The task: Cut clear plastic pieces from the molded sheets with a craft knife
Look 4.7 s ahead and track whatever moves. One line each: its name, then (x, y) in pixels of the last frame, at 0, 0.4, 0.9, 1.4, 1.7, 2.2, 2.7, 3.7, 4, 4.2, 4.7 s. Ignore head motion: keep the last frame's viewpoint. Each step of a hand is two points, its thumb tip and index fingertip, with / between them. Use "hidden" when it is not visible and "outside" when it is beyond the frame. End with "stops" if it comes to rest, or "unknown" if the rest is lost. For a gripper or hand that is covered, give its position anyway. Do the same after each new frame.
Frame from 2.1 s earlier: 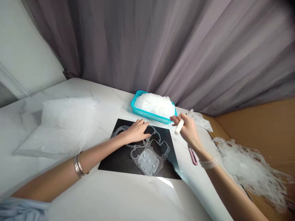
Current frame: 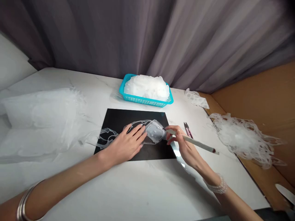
white craft knife: (196, 142) (178, 141) (175, 143) (175, 156) (175, 153) (161, 162) (167, 159) (237, 128) (210, 123) (209, 122) (205, 125)
clear square plastic piece: (155, 131) (153, 129) (153, 129) (153, 129) (153, 129) (153, 129) (155, 127) (196, 119) (174, 128) (166, 129) (163, 129)
clear plastic scrap web: (122, 134) (121, 135) (121, 135) (121, 135) (121, 135) (121, 135) (121, 135) (123, 135) (96, 133) stops
left hand: (143, 144)/(148, 133) (149, 152)/(151, 138) (148, 153)/(150, 139) (145, 151)/(151, 138) (146, 151)/(151, 138) (148, 149)/(149, 140) (149, 149)/(150, 139) (147, 144)/(152, 139) (159, 128)/(162, 127) (155, 127)/(159, 125) (150, 124)/(154, 122)
right hand: (176, 130)/(166, 132) (159, 137)/(153, 133) (156, 138)/(149, 137) (157, 143)/(151, 141) (157, 142)/(151, 140) (154, 145)/(146, 137) (155, 143)/(148, 135) (217, 119)/(216, 115) (198, 120)/(192, 116) (192, 121)/(186, 116) (190, 124)/(184, 118)

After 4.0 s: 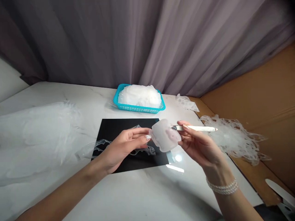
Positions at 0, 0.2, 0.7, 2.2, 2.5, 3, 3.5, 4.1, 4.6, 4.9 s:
white craft knife: (195, 128) (192, 128) (189, 130) (189, 184) (178, 167) (175, 151) (177, 161) (178, 154) (166, 103) (183, 139)
clear square plastic piece: (165, 135) (158, 137) (155, 137) (141, 138) (143, 140) (143, 144) (143, 143) (147, 138) hidden hidden
clear plastic scrap web: (105, 146) (105, 146) (105, 146) (105, 146) (105, 146) (105, 146) (105, 146) (105, 146) (119, 150) (127, 147)
left hand: (150, 136)/(154, 134) (146, 136)/(151, 133) (142, 133)/(146, 131) (138, 128)/(148, 129) (140, 132)/(150, 127) (130, 121)/(147, 129) (128, 126)/(145, 126) (130, 125)/(137, 121) (124, 125)/(128, 120) (120, 141)/(125, 133)
right hand: (184, 126)/(180, 123) (178, 127)/(173, 123) (177, 130)/(172, 125) (159, 164)/(143, 163) (189, 156)/(165, 155) (158, 146)/(159, 154) (154, 145)/(156, 153) (155, 136)/(160, 145) (151, 83)/(152, 85) (149, 128)/(149, 121)

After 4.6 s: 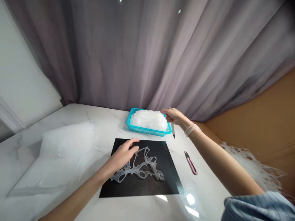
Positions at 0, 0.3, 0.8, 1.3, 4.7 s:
white craft knife: (173, 128) (190, 163) hidden hidden (139, 154)
clear plastic scrap web: (136, 166) (139, 167) (168, 171) hidden hidden
left hand: (138, 145)/(140, 141) (131, 160)/(135, 153) (157, 163)/(166, 155) (154, 164)/(157, 158) outside
right hand: (160, 110)/(160, 111) (158, 150)/(158, 143) (173, 159)/(171, 161) unknown

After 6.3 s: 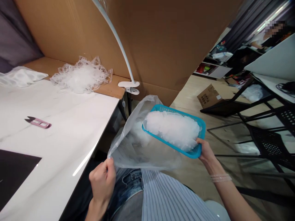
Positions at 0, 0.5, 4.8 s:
white craft knife: outside outside (12, 153)
turquoise plastic basket: (174, 131) (166, 118) hidden
heap of translucent plastic pieces: (173, 129) (156, 123) hidden
clear plastic bag: (141, 141) (148, 138) hidden
left hand: (112, 159)/(114, 173) (122, 153)/(121, 168) unknown
right hand: (195, 140)/(196, 141) (176, 122)/(178, 107) outside

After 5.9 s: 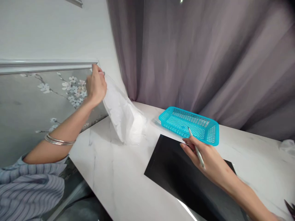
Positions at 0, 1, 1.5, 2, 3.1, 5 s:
white craft knife: (197, 149) (122, 118) (128, 128) hidden hidden hidden
molded clear plastic sheet: (121, 114) (95, 71) (96, 79) (99, 94) (223, 141) outside
left hand: (103, 73)/(102, 71) outside unknown
right hand: (183, 144)/(191, 151) (116, 118)/(123, 114) (127, 127)/(128, 123) (144, 113)/(138, 120) unknown

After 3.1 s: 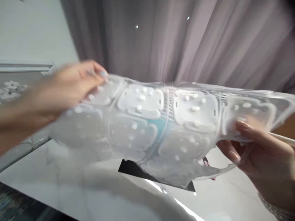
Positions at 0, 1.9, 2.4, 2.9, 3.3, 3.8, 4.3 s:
white craft knife: (282, 139) (270, 121) (223, 127) (193, 130) (176, 132) (139, 154) (138, 149)
molded clear plastic sheet: (161, 126) (206, 145) (189, 157) (177, 165) (170, 170) (166, 160) (169, 159)
molded clear plastic sheet section: hidden (110, 132) (106, 135) (103, 138) (104, 138) (102, 137) (106, 134)
right hand: (224, 121)/(222, 134) (252, 126)/(248, 125) unknown

